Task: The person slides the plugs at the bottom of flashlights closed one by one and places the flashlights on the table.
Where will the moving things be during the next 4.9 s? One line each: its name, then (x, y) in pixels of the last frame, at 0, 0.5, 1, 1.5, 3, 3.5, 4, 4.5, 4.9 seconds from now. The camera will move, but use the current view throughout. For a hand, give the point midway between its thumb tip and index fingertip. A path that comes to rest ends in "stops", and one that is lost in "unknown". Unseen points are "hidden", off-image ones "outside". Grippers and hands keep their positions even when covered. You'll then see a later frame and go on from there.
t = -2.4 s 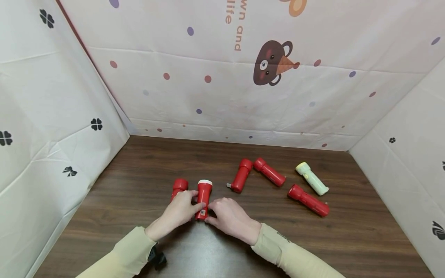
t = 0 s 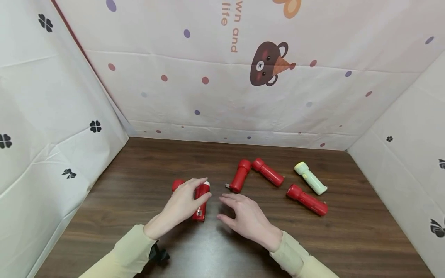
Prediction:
left hand: (209, 189) (213, 187) (225, 181) (236, 176) (245, 178) (244, 178) (242, 175) (243, 170) (242, 168)
right hand: (220, 210) (230, 207) (243, 202) (249, 195) (247, 186) (246, 185) (245, 185) stops

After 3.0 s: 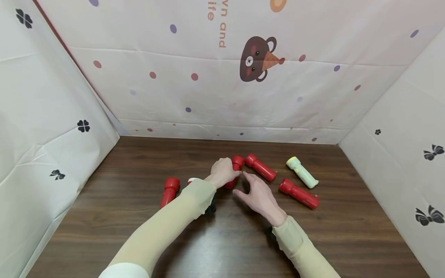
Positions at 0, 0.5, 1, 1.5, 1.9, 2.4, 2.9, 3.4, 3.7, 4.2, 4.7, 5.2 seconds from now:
red flashlight: (234, 172) (233, 172) (232, 170) (231, 167) (231, 165) (230, 163) (229, 162) (226, 164) (226, 166) (224, 169) (223, 172) (221, 174)
left hand: (237, 175) (237, 174) (235, 172) (235, 167) (234, 164) (233, 161) (231, 160) (228, 163) (225, 163) (225, 168) (225, 171) (222, 171)
right hand: (240, 183) (238, 181) (237, 181) (236, 180) (234, 180) (233, 179) (234, 179) (232, 182) (231, 184) (230, 188) (228, 192) (227, 193)

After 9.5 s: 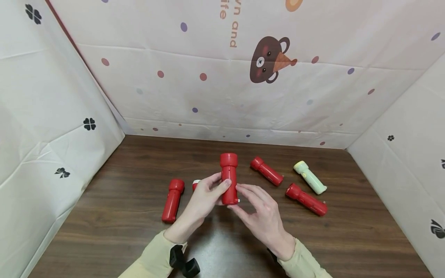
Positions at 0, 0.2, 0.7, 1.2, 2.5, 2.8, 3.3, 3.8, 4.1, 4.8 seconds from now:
red flashlight: (229, 178) (230, 178) (230, 179) (229, 178) (229, 181) (230, 182) (229, 184) (227, 190) (227, 194) (224, 200)
left hand: (230, 179) (230, 179) (231, 180) (230, 178) (229, 181) (229, 182) (229, 185) (227, 192) (226, 196) (224, 206)
right hand: (233, 198) (233, 198) (233, 198) (231, 198) (233, 201) (234, 201) (233, 204) (231, 209) (230, 212) (229, 220)

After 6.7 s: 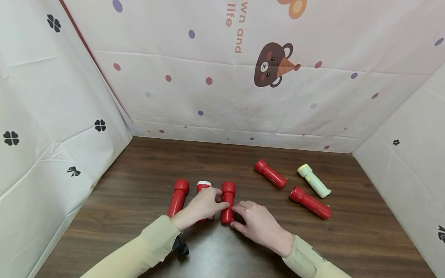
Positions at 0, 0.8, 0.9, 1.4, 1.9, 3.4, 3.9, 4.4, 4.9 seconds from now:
red flashlight: (270, 174) (270, 174) (270, 174) (270, 174) (270, 174) (271, 173) (265, 166) stops
left hand: (227, 205) (231, 190) (232, 188) (238, 185) (246, 187) (260, 188) (262, 183) (265, 182) (266, 185)
right hand: (233, 220) (244, 202) (247, 198) (257, 189) (267, 178) (270, 174) (267, 166) (269, 164) (271, 166)

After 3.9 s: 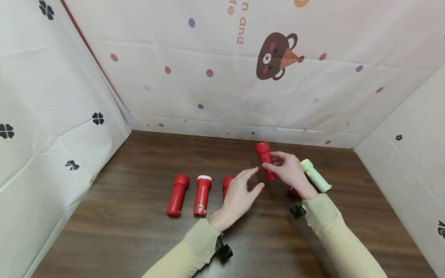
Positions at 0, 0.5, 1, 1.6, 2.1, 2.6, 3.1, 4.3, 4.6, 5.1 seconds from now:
left hand: (263, 178) (266, 178) (267, 180) (261, 184) stops

